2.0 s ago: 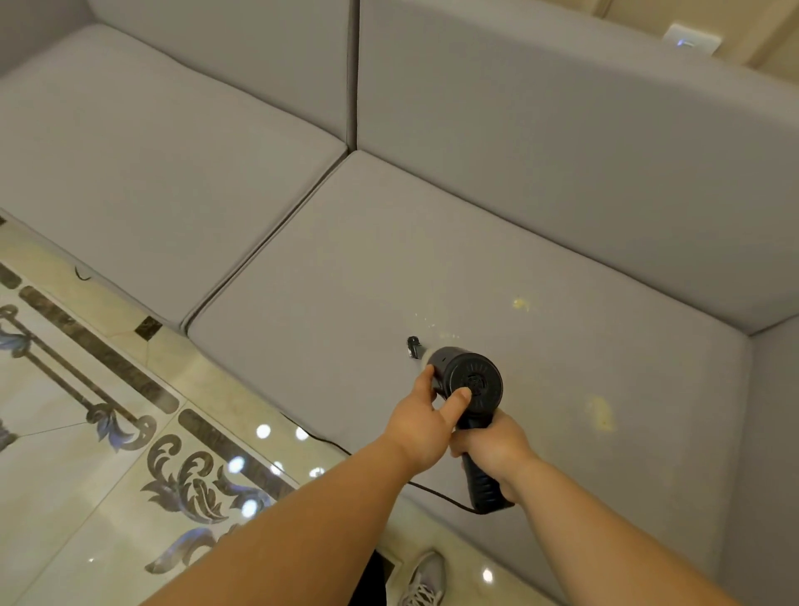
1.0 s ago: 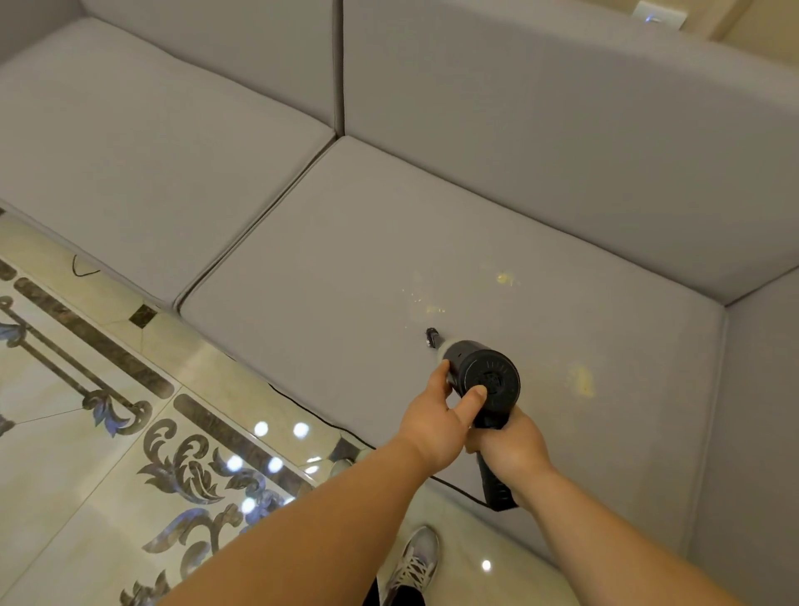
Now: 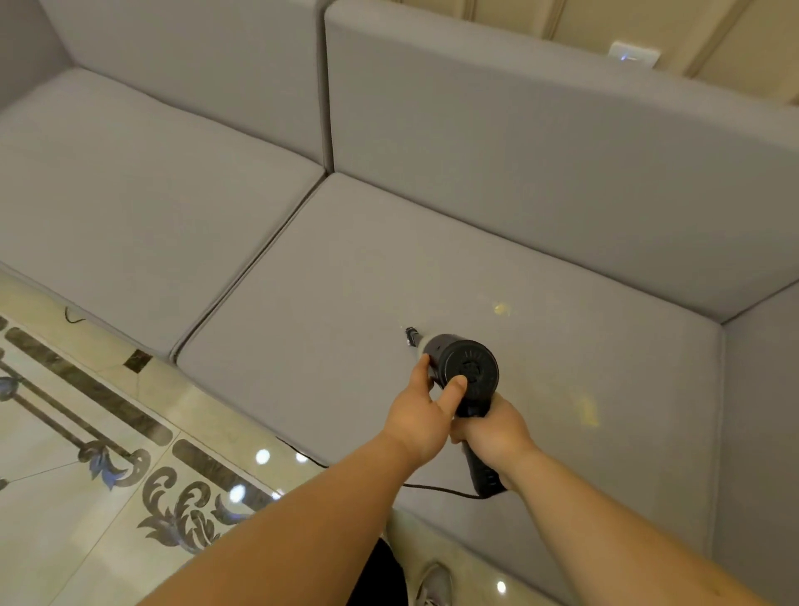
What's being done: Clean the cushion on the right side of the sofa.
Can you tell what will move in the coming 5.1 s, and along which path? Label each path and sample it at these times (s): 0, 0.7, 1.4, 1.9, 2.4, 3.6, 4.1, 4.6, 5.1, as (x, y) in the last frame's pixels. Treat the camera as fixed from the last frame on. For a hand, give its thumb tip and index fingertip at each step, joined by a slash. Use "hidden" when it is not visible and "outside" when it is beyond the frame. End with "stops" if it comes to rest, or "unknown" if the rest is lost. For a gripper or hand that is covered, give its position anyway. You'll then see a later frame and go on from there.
black handheld vacuum cleaner: (467, 374) (451, 365) (487, 405) (441, 317) (457, 358) (476, 371) (495, 417) (500, 470) (522, 437)
left hand: (461, 374)/(427, 349) (446, 363)/(419, 345) (485, 407)/(449, 378) (435, 313)/(410, 300) (450, 354)/(424, 339) (469, 370)/(442, 348) (490, 417)/(464, 392) (500, 479)/(466, 441) (517, 445)/(482, 406)
right hand: (453, 437)/(453, 412) (436, 424)/(441, 403) (473, 471)/(476, 440) (425, 369)/(434, 347) (441, 416)/(447, 394) (455, 429)/(462, 406) (473, 479)/(478, 455) (478, 536)/(482, 501) (496, 501)/(499, 471)

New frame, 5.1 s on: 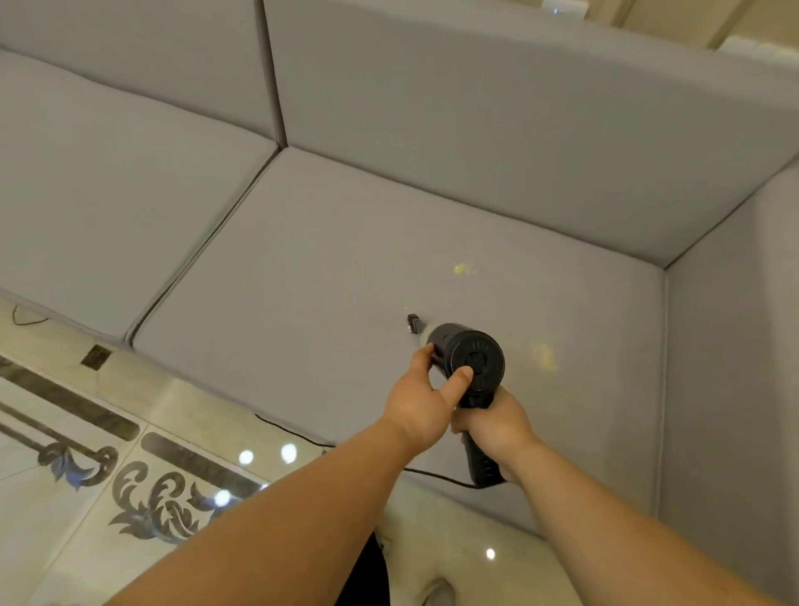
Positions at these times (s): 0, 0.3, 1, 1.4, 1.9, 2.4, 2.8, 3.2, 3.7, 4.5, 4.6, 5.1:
black handheld vacuum cleaner: (472, 364) (449, 328) (444, 329) (496, 387) (494, 420) (493, 394) (520, 412) (537, 346) (535, 259) (541, 255) (541, 265) (543, 242)
left hand: (465, 366)/(434, 340) (442, 324)/(415, 306) (438, 326)/(412, 308) (494, 390)/(461, 363) (496, 429)/(460, 396) (494, 400)/(453, 367) (523, 415)/(481, 379) (539, 344)/(497, 311) (530, 248)/(504, 234) (540, 246)/(510, 232) (541, 257)/(510, 241) (541, 235)/(509, 219)
right hand: (452, 426)/(455, 401) (430, 383)/(434, 363) (425, 384)/(430, 365) (476, 450)/(480, 425) (477, 482)/(478, 451) (473, 456)/(475, 429) (501, 474)/(504, 446) (512, 409)/(515, 384) (502, 304)/(509, 290) (514, 300)/(515, 288) (515, 311)/(515, 299) (517, 290)/(516, 278)

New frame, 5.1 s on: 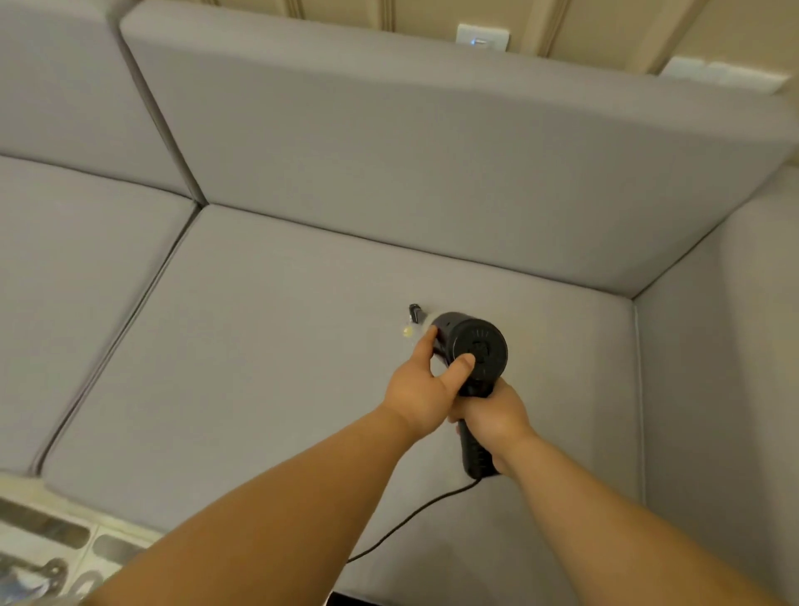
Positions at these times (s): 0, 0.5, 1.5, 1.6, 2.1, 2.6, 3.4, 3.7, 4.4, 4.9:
black handheld vacuum cleaner: (474, 352) (470, 366) (443, 332) (447, 335) (475, 376) (437, 351) (411, 344) (443, 389) (485, 437) (447, 342)
left hand: (467, 355)/(435, 322) (466, 365)/(433, 338) (437, 331)/(409, 308) (440, 333)/(411, 312) (471, 377)/(435, 350) (430, 353)/(398, 327) (400, 342)/(380, 317) (433, 390)/(408, 359) (481, 447)/(443, 402) (437, 340)/(415, 316)
right hand: (450, 414)/(450, 392) (449, 430)/(450, 407) (427, 392)/(430, 371) (430, 395)/(433, 375) (460, 445)/(457, 423) (427, 415)/(426, 393) (390, 401)/(398, 379) (421, 454)/(425, 429) (466, 512)/(468, 481) (424, 400)/(429, 380)

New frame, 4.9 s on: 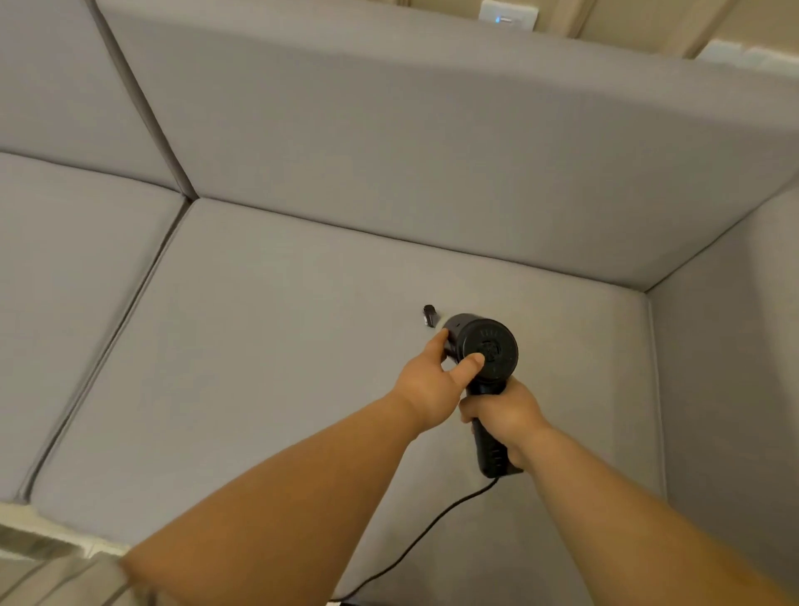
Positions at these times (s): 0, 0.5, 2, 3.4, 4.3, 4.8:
black handheld vacuum cleaner: (484, 352) (518, 368) (594, 585) outside outside outside
left hand: (479, 352)/(447, 324) (515, 366)/(475, 335) outside/(532, 544) outside outside outside
right hand: (461, 414)/(463, 391) (492, 439)/(492, 420) outside outside outside outside

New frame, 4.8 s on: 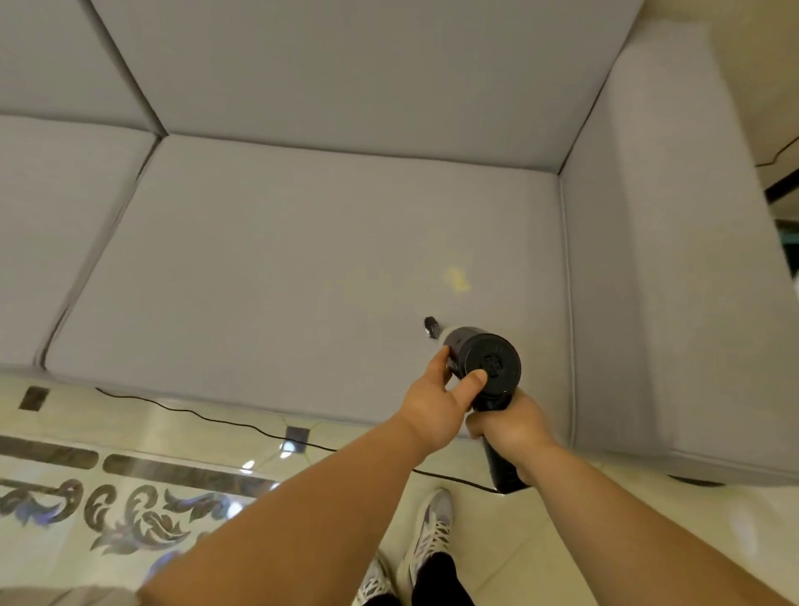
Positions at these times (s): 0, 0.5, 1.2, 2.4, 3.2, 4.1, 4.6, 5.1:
black handheld vacuum cleaner: (487, 366) (478, 325) (462, 310) (446, 338) (410, 386) (533, 233) (519, 180) (510, 188)
left hand: (485, 372)/(450, 343) (476, 325)/(442, 303) (459, 308)/(426, 292) (441, 342)/(413, 319) (403, 393)/(377, 364) (536, 223)/(500, 212) (513, 168)/(488, 162) (501, 175)/(481, 166)
right hand: (470, 428)/(472, 404) (462, 384)/(465, 361) (451, 368)/(453, 348) (436, 393)/(441, 370) (403, 449)/(409, 418) (513, 301)/(517, 281) (495, 234)/(501, 215) (488, 237)/(491, 227)

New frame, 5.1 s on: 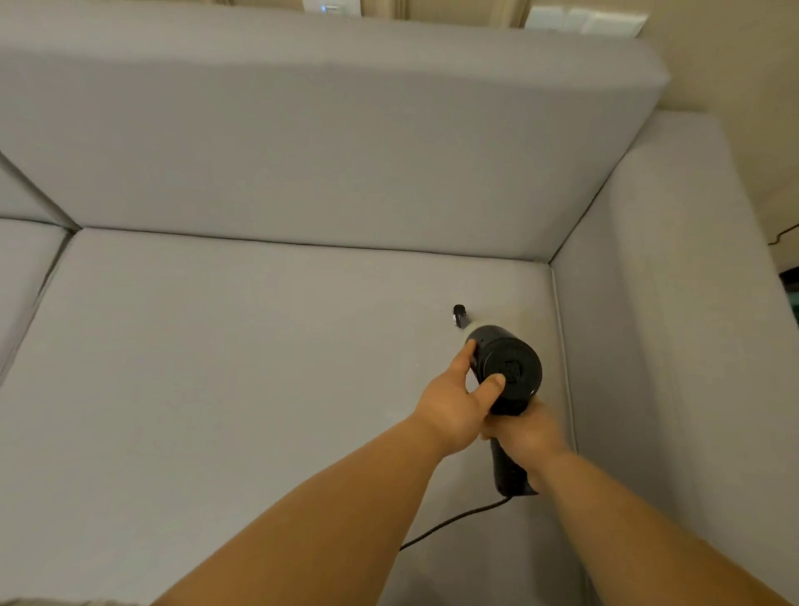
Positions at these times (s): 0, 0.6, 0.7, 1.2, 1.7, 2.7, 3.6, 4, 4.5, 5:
black handheld vacuum cleaner: (507, 371) (550, 502) (557, 521) (582, 597) (584, 561) (489, 392) (567, 596) outside (539, 522) (471, 371)
left hand: (496, 371)/(467, 335) (552, 524)/(505, 464) (561, 546)/(512, 481) outside/(534, 551) (595, 593)/(535, 513) (483, 400)/(451, 360) outside/(517, 553) outside/(528, 589) (546, 553)/(492, 481) (466, 377)/(435, 339)
right hand: (482, 433)/(484, 411) (531, 581)/(526, 550) (538, 601)/(534, 569) outside outside (469, 461)/(471, 436) outside outside outside/(516, 569) (452, 436)/(454, 410)

